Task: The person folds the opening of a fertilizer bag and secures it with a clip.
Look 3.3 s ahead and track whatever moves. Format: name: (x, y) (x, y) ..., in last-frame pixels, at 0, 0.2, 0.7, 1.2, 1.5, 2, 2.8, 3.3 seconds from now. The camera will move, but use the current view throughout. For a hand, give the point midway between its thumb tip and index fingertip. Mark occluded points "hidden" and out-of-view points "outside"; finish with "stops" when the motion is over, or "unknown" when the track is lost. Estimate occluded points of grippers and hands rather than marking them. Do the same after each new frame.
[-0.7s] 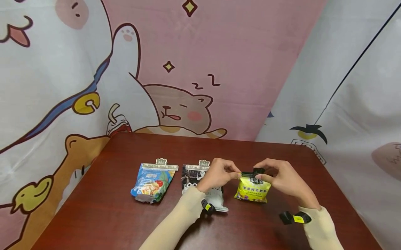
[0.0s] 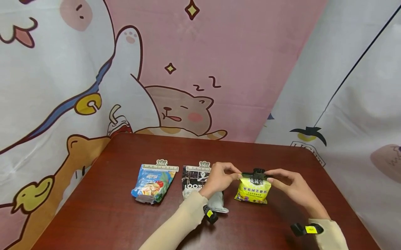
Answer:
black bag clip: (258, 174) (258, 174) (257, 172) (253, 170) (251, 172) (250, 175) stops

